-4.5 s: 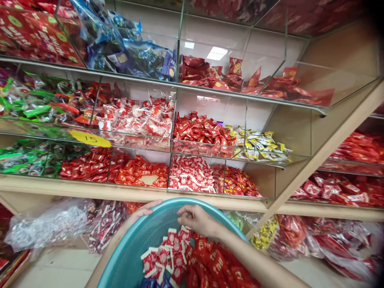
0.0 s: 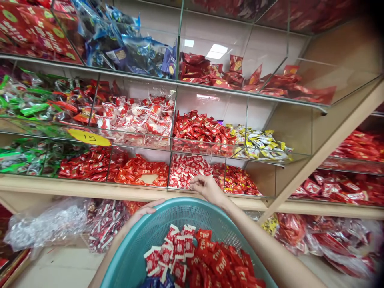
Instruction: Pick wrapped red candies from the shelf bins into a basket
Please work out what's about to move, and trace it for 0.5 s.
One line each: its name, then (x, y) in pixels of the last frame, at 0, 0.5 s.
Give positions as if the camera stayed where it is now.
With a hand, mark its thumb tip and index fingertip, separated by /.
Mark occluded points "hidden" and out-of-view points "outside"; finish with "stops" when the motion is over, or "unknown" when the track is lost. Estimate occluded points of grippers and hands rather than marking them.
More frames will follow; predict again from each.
right hand: (187, 187)/(188, 188) (188, 177)/(188, 183)

